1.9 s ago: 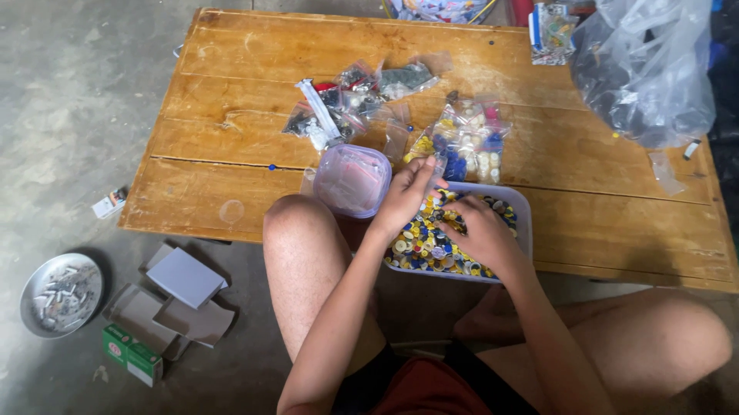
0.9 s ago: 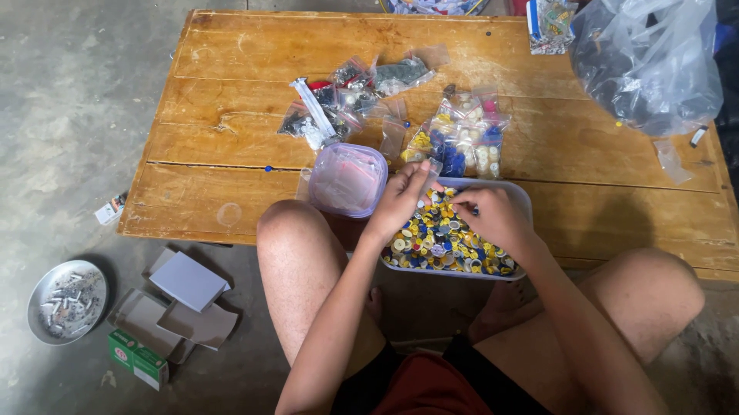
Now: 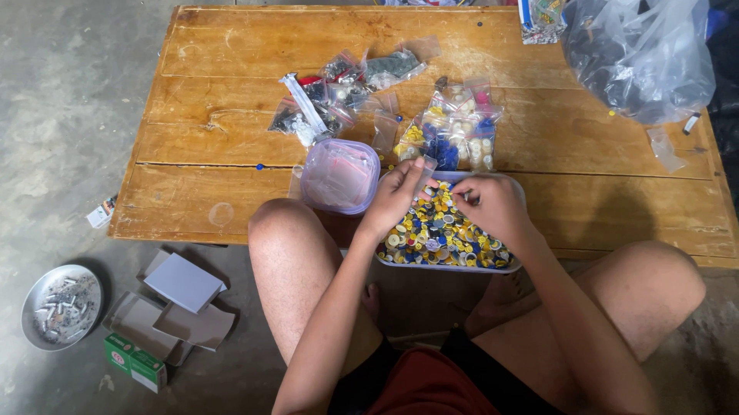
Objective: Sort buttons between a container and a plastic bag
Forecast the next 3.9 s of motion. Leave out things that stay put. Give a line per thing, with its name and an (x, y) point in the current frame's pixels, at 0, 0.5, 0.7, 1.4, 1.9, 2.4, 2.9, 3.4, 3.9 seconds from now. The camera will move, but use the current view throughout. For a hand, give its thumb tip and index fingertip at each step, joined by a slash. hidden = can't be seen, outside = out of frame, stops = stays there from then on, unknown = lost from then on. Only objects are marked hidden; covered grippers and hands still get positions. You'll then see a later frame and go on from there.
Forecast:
left hand: (422, 159)/(434, 169) (427, 164)/(435, 171) (428, 166)/(433, 171) (450, 192)/(437, 161) (453, 197)/(445, 165) (453, 198)/(448, 166) (450, 195)/(437, 163) (432, 162)/(438, 159) (415, 150)/(429, 151)
right hand: (456, 197)/(453, 192) (448, 206)/(447, 205) (449, 202)/(449, 201) (463, 189)/(463, 187) (465, 177)/(458, 174) (466, 175)/(457, 169) (459, 179)/(452, 173) (471, 165)/(465, 161) (449, 208)/(448, 199)

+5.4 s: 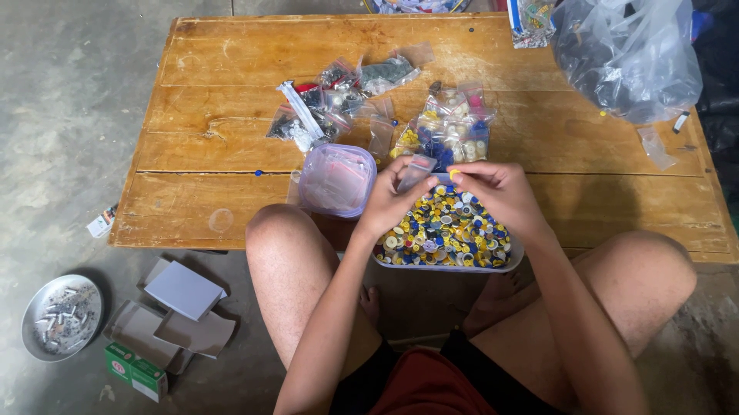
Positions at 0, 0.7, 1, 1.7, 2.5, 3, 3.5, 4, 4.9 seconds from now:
small clear zip bag of yellow buttons: (415, 173) (425, 183) (421, 168) (403, 167) (422, 164) (433, 190) (419, 162) (416, 163) (433, 188)
left hand: (436, 182)/(428, 162) (444, 192)/(443, 169) (435, 172)/(430, 162) (433, 174)/(411, 157) (441, 172)/(429, 145) (447, 203)/(447, 176) (436, 161)/(420, 138) (434, 160)/(431, 151) (449, 201)/(444, 178)
right hand: (455, 179)/(449, 166) (453, 175)/(438, 161) (460, 182)/(450, 176) (442, 205)/(441, 198) (451, 201)/(443, 192) (455, 187)/(452, 176) (452, 201)/(446, 192) (436, 215)/(433, 210) (452, 193)/(449, 180)

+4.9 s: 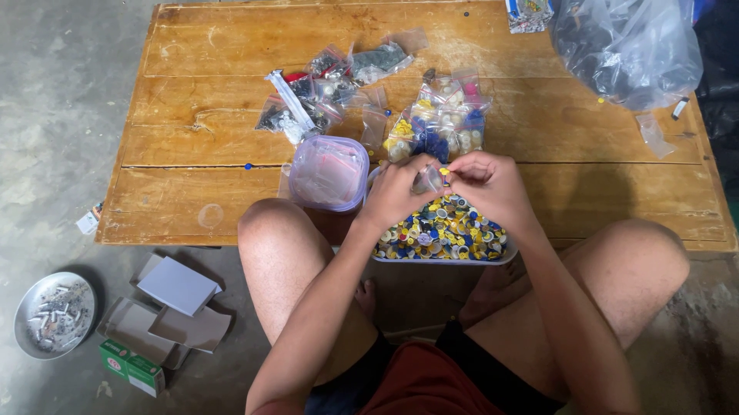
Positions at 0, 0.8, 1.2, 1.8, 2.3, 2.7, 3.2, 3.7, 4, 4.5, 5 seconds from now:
small clear zip bag of yellow buttons: (427, 180) (419, 136) (420, 134) (424, 140) (426, 145) (433, 145) (424, 149) (432, 160) (434, 165) (438, 164) (419, 141)
yellow button: hidden hidden hidden hidden hidden hidden (442, 175) (461, 154) hidden hidden hidden
left hand: (444, 193)/(439, 169) (427, 119)/(428, 126) (429, 129)/(432, 145) (411, 123)/(434, 135) (419, 131)/(438, 144) (447, 145)/(436, 124) (442, 154)/(431, 128) (449, 166)/(442, 138) (451, 175)/(447, 141) (456, 176)/(456, 142) (406, 124)/(432, 128)
right hand: (447, 185)/(444, 171) (442, 199)/(439, 191) (441, 212)/(440, 205) (432, 208)/(428, 205) (433, 212)/(434, 211) (439, 194)/(434, 187) (448, 175)/(441, 172) (466, 159)/(464, 152) (457, 162)/(461, 155) (456, 158)/(466, 151) (456, 184)/(456, 176)

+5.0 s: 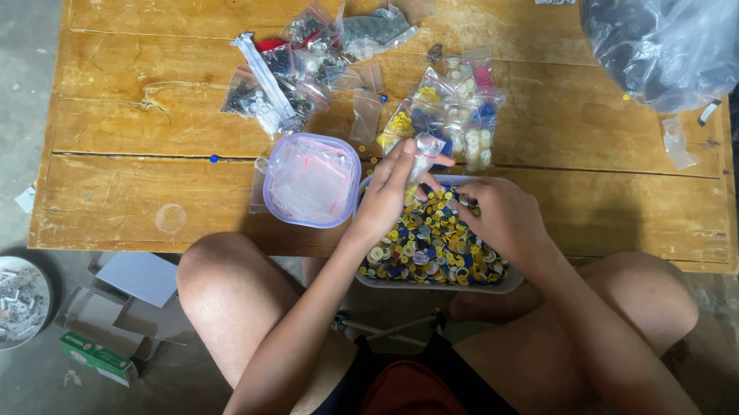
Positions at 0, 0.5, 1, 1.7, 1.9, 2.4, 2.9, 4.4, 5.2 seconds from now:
small clear zip bag of yellow buttons: (423, 161) (408, 160) (403, 161) (417, 163) (429, 164) (440, 178) (427, 164) (415, 163) (415, 164)
yellow button: hidden hidden hidden (425, 212) (435, 207) (476, 165) hidden hidden hidden
left hand: (410, 144)/(438, 143) (391, 134)/(426, 133) (387, 124)/(429, 141) (405, 143)/(434, 147) (418, 151)/(440, 149) (452, 188)/(460, 160) (415, 140)/(449, 153) (387, 133)/(427, 127) (393, 144)/(426, 121)
right hand: (458, 202)/(458, 190) (452, 194)/(452, 188) (410, 220)/(402, 215) (432, 220)/(428, 209) (445, 214)/(435, 202) (480, 173)/(478, 161) (482, 154)/(467, 147) (442, 225)/(441, 218) (439, 224)/(439, 220)

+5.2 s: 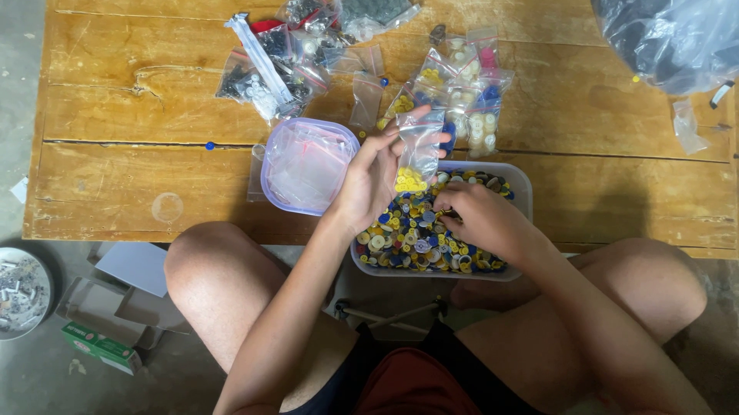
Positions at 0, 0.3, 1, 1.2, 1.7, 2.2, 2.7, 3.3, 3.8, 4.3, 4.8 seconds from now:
small clear zip bag of yellow buttons: (416, 152) (416, 151) (429, 164) (438, 173) (442, 175) (404, 149) (410, 153) (422, 162) (441, 175) (427, 160) (413, 151)
yellow button: hidden hidden (467, 167) (490, 146) (459, 164) hidden hidden hidden hidden hidden hidden
yellow button: hidden hidden hidden hidden hidden hidden hidden (447, 182) (467, 159) hidden hidden
left hand: (393, 131)/(427, 106) (398, 133)/(427, 106) (423, 141)/(451, 130) (431, 152)/(462, 142) (456, 169)/(467, 146) (370, 113)/(435, 119) (383, 116)/(441, 131) (417, 131)/(445, 130) (458, 192)/(458, 144) (432, 144)/(443, 128) (405, 125)/(425, 117)
right hand: (440, 214)/(440, 210) (441, 211)/(440, 210) (472, 170)/(465, 159) (493, 152)/(493, 139) (469, 164)/(462, 157) (452, 206)/(450, 195) (449, 196)/(442, 194) (453, 192)/(451, 179) (472, 162)/(471, 146) (467, 172)/(456, 168) (444, 204)/(442, 195)

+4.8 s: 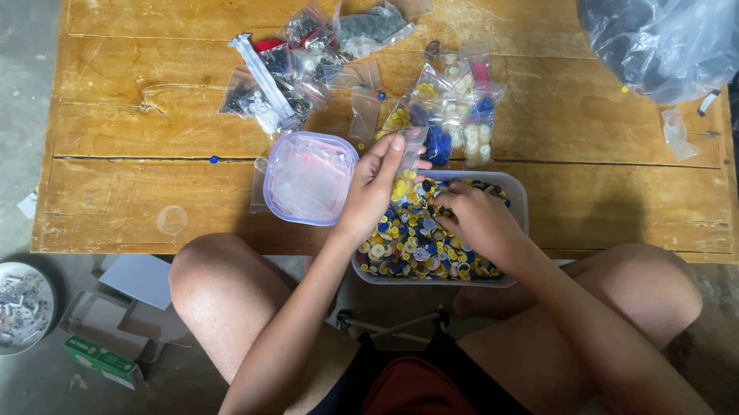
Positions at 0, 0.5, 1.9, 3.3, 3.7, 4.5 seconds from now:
small clear zip bag of yellow buttons: (408, 164) (413, 169) (434, 195) (381, 156) (370, 159) (380, 149)
yellow button: hidden (436, 206) (452, 189) hidden hidden hidden
left hand: (399, 139)/(419, 131) (399, 140)/(420, 144) (455, 222)/(457, 171) (351, 127)/(398, 117) (331, 120)/(385, 111) (351, 120)/(398, 114)
right hand: (440, 214)/(438, 205) (441, 208)/(439, 205) (460, 197)/(455, 193) (443, 200)/(437, 190) (411, 235)/(404, 224) (442, 249)/(443, 250)

